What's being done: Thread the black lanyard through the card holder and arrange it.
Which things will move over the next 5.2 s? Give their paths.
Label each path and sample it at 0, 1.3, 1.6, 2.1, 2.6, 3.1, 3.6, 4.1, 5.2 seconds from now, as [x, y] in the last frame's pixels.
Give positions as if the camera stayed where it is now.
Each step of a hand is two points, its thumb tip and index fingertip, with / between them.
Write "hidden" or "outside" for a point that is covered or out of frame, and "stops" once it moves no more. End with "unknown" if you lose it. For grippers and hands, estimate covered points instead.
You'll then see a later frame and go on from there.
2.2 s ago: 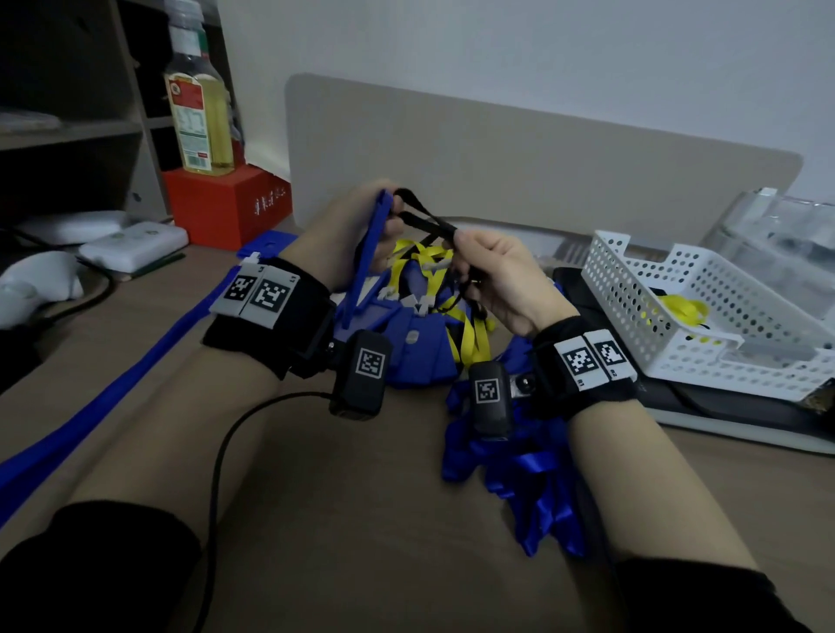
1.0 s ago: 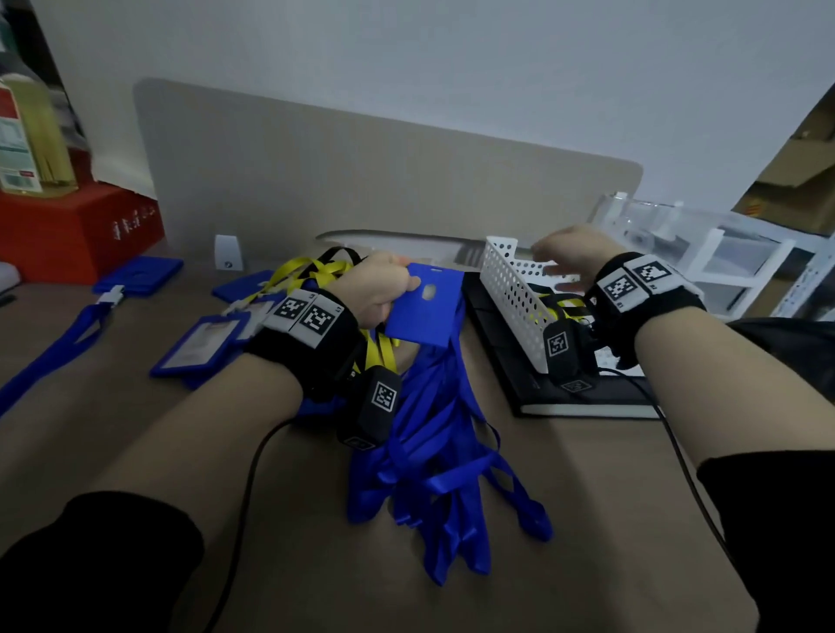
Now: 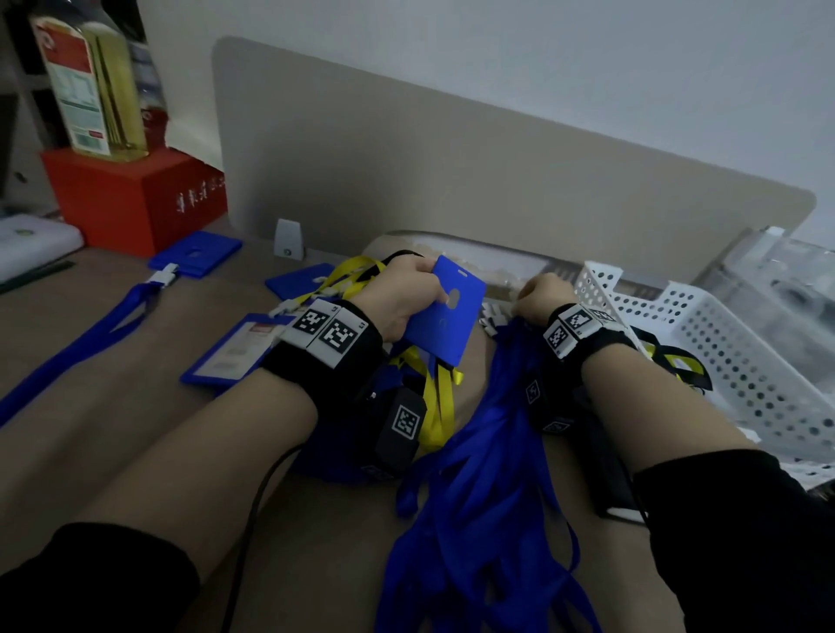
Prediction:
blue card holder: [446, 309] [388, 380] [403, 364] [396, 379] [389, 383] [378, 395] [375, 401] [374, 398] [379, 328]
blue lanyard: hidden [474, 435] [464, 427] [452, 415] [447, 418] [442, 424] [444, 418] [446, 425] [448, 413]
left hand: [438, 301]/[460, 283] [429, 299]/[432, 329] [427, 298]/[415, 322] [428, 323]/[407, 330] [426, 332]/[407, 335] [401, 344]/[388, 338] [403, 343]/[388, 330] [425, 341]/[413, 320] [358, 268]/[373, 235]
right hand: [516, 302]/[520, 306] [440, 307]/[428, 307] [421, 297]/[406, 313] [418, 316]/[406, 319] [420, 327]/[404, 330] [402, 332]/[396, 364] [405, 331]/[416, 364] [423, 337]/[424, 365] [405, 317]/[404, 321]

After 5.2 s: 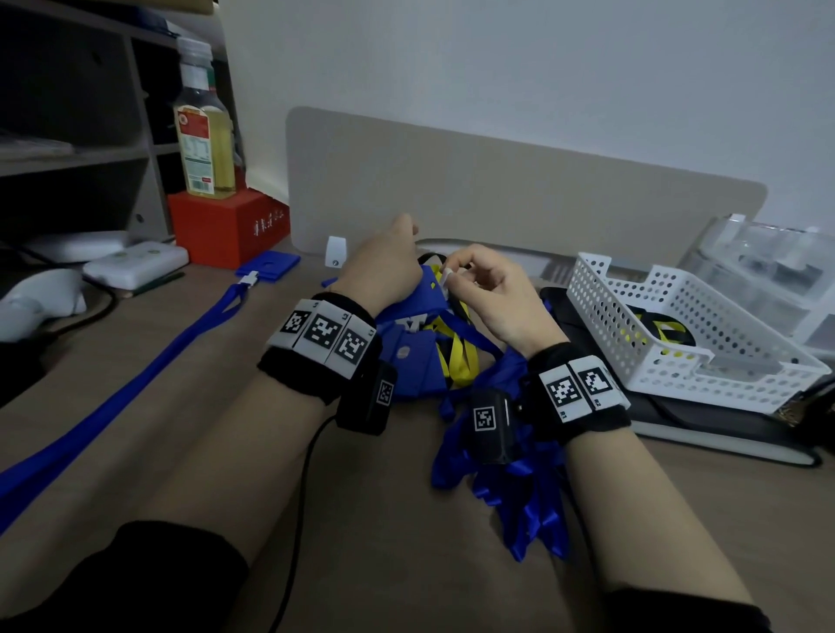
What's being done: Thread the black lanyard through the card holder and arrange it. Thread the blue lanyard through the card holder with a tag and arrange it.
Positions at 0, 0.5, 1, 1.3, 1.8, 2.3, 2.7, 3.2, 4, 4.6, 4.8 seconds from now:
blue card holder: [420, 292] [419, 293] [414, 289] [419, 290] [415, 296] [469, 222] [511, 201] [573, 238] [474, 236] [590, 246] [572, 244]
blue lanyard: [475, 337] [474, 338] [474, 333] [481, 336] [481, 349] [472, 326] [468, 326] [408, 315] [456, 309] [446, 290] [448, 307]
left hand: [406, 247]/[413, 227] [410, 244]/[411, 221] [399, 236]/[397, 210] [414, 232]/[422, 202] [444, 244]/[461, 230] [424, 204]/[411, 238] [480, 257]/[472, 287] [451, 224]/[446, 253] [461, 272]/[448, 293] [426, 283]/[419, 305] [427, 295]/[414, 314]
right hand: [442, 270]/[440, 276] [442, 275]/[442, 278] [437, 268]/[432, 281] [437, 274]/[437, 267] [421, 294]/[429, 308] [481, 249]/[478, 259] [508, 236]/[497, 239] [557, 258]/[549, 256] [491, 254]/[485, 262] [584, 271]/[577, 269] [564, 269]/[559, 263]

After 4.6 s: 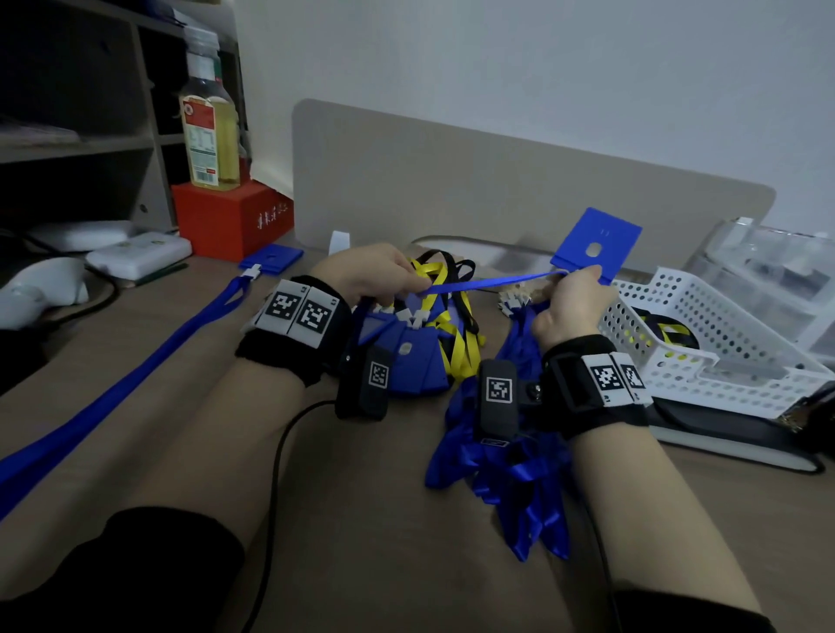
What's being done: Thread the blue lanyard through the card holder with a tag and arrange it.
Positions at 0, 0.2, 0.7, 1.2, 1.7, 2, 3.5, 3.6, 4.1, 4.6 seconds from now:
blue card holder: [596, 245] [578, 244] [472, 242] [478, 249] [514, 244] [469, 229] [271, 241] [273, 240] [270, 250] [271, 254]
blue lanyard: [450, 287] [451, 304] [465, 312] [473, 291] [444, 271] [399, 303] [170, 340] [176, 339] [181, 361] [175, 351]
left hand: [430, 279]/[422, 301] [431, 291]/[417, 310] [463, 285]/[438, 302] [468, 284]/[442, 305] [425, 258]/[417, 280] [366, 244]/[351, 270] [189, 263]/[196, 288] [192, 269]/[198, 291] [208, 280]/[206, 297] [208, 271]/[205, 285]
right hand: [590, 271]/[583, 269] [569, 269]/[564, 263] [511, 248]/[495, 257] [515, 245]/[501, 267] [544, 260]/[525, 267] [491, 239]/[461, 238] [272, 250]/[270, 242] [272, 252]/[273, 243] [266, 254]/[275, 263] [223, 297]/[200, 284]

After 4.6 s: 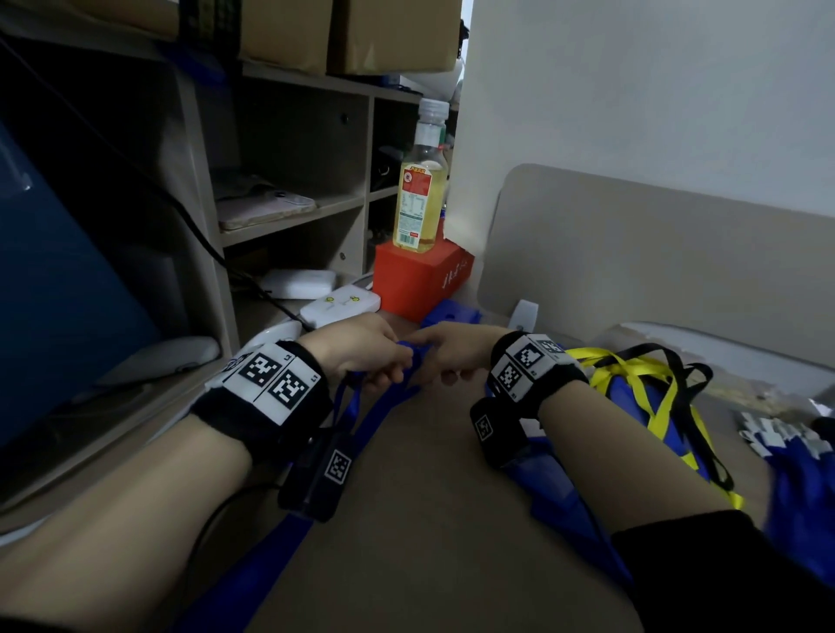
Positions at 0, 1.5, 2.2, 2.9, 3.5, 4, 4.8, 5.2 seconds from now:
blue lanyard: [355, 411] [321, 482] [348, 453] stops
blue card holder: hidden hidden [642, 529] [642, 529] [628, 543] [692, 525] [754, 382] [744, 391]
yellow lanyard: hidden hidden hidden hidden hidden [626, 384] [653, 414] [648, 413]
left hand: [411, 357]/[407, 372] [373, 428]/[335, 444] [714, 481]/[669, 486] [654, 527]/[657, 445] [671, 527]/[631, 473] [733, 485]/[685, 475] [665, 337]/[688, 393] [656, 350]/[664, 387]
right hand: [415, 377]/[394, 357] [416, 347]/[414, 354] [709, 409]/[699, 416] [662, 424]/[688, 432] [664, 426]/[679, 438] [691, 415]/[687, 425] [797, 376]/[781, 381] [771, 397]/[752, 392]

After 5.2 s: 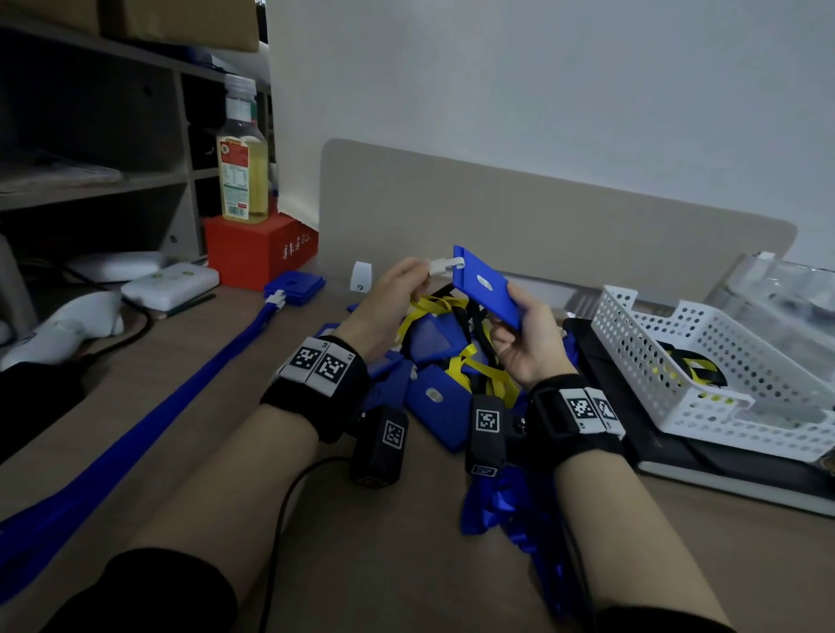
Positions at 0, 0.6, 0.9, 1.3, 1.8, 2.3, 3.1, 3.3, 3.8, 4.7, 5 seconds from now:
blue card holder: [487, 287] [489, 298] [479, 294] [479, 279] [502, 271] [492, 214] [465, 251] [445, 267] [412, 257] [506, 282] [519, 278]
yellow lanyard: [423, 308] [439, 306] [434, 308] [446, 287] [447, 307] [456, 292] [458, 341] [461, 347] [467, 342] [708, 358] [716, 376]
left hand: [423, 263]/[426, 284] [444, 255]/[446, 278] [445, 226]/[454, 250] [415, 209]/[424, 231] [433, 248]/[434, 266] [434, 278]/[428, 292] [479, 260]/[485, 298] [444, 249]/[472, 274] [403, 244]/[417, 271] [503, 263]/[513, 284] [522, 263]/[531, 277]
right hand: [504, 289]/[493, 288] [497, 295]/[491, 298] [496, 297]/[487, 301] [505, 288]/[470, 287] [513, 283]/[482, 277] [504, 227]/[498, 216] [504, 250]/[480, 259] [488, 254]/[468, 274] [450, 330]/[441, 329] [700, 321]/[696, 331] [631, 289]/[629, 286]

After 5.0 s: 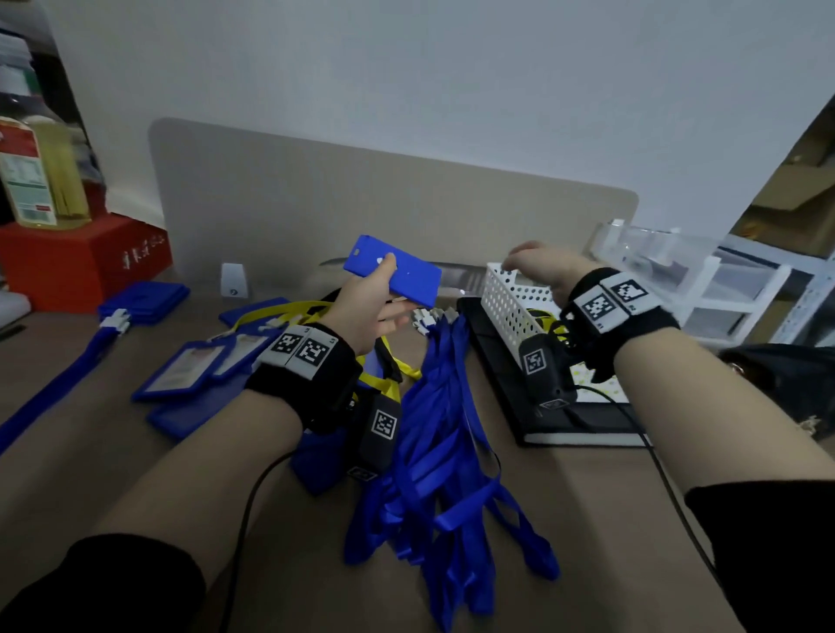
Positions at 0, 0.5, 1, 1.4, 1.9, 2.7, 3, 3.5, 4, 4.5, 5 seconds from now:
blue card holder: [393, 270] [380, 272] [376, 268] [382, 285] [353, 320] [339, 343] [326, 320] [330, 325] [332, 327] [342, 330] [337, 325]
blue lanyard: hidden hidden [443, 360] [466, 284] [416, 358] [403, 377] [393, 370] [384, 371] [381, 367] [385, 354] [393, 356]
left hand: [394, 253]/[407, 267] [382, 262]/[397, 276] [384, 253]/[386, 268] [397, 271]/[373, 267] [363, 300]/[366, 314] [355, 287]/[348, 323] [331, 282]/[339, 311] [342, 283]/[343, 315] [335, 286]/[342, 309] [344, 277]/[338, 325] [330, 278]/[338, 290]
right hand: [505, 268]/[505, 264] [416, 329]/[430, 321] [431, 292]/[439, 300] [475, 186]/[474, 195] [379, 281]/[369, 290] [339, 312]/[333, 306] [337, 302]/[328, 295] [339, 304]/[339, 305] [341, 304]/[339, 308] [355, 284]/[343, 286] [356, 287]/[345, 276]

